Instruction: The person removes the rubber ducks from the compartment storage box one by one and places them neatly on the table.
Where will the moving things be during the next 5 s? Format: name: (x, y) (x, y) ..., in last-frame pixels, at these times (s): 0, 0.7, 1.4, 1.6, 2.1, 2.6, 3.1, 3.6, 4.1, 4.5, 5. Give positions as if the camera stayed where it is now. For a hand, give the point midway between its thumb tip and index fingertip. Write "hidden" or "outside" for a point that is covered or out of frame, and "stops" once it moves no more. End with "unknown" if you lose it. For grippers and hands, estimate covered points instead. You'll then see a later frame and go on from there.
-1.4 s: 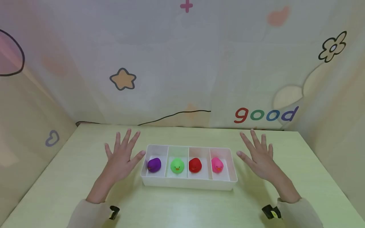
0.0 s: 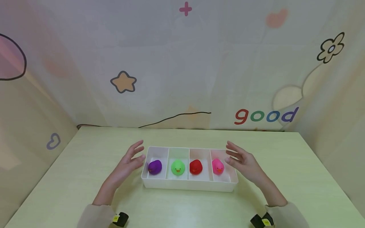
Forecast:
pink rubber duck: (218, 167) (218, 167) (216, 166) (218, 162) (235, 145) (243, 150) (239, 153) stops
left hand: (149, 146) (156, 154) stops
right hand: (225, 148) (214, 163) (216, 167) (215, 160) (233, 144) (242, 147) (238, 150) (237, 153) (238, 151) (241, 147) (221, 151)

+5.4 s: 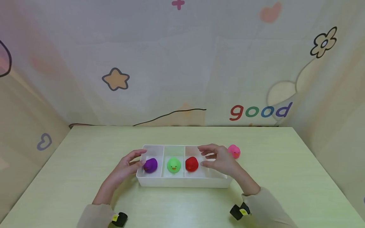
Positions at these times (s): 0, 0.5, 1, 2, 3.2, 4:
red rubber duck: (192, 164) (192, 164) (190, 164) (194, 155) (241, 142) (248, 150)
right hand: (200, 153) (191, 156) (191, 163) (193, 154) (240, 139) (246, 146)

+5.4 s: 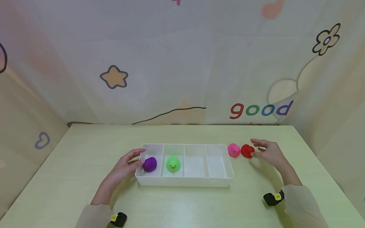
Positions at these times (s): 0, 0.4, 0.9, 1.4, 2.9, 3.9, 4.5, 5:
green rubber duck: (173, 164) (173, 164) (173, 164) (173, 164) (169, 166) (194, 150) (230, 142) (256, 142)
right hand: (248, 144) (239, 141) (208, 146) (181, 152) (178, 163) (195, 148) (229, 141) (254, 138)

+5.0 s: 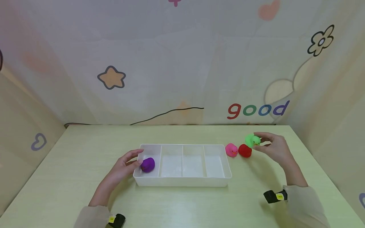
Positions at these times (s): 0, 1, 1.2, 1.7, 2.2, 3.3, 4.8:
green rubber duck: (253, 141) (258, 150) stops
right hand: (251, 138) (256, 147) (255, 148) (256, 148) (259, 144) (177, 152) (150, 164)

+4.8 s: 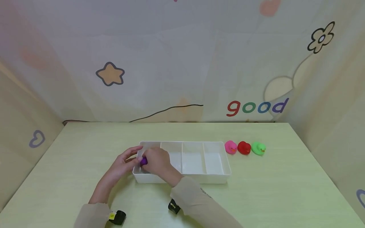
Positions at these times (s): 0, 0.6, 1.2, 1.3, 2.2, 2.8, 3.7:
purple rubber duck: (144, 161) (150, 157) (181, 153) (188, 152) (258, 143) (275, 147) (272, 149)
right hand: (149, 162) (152, 156) (183, 150) (190, 149) (256, 140) (271, 145) (268, 146)

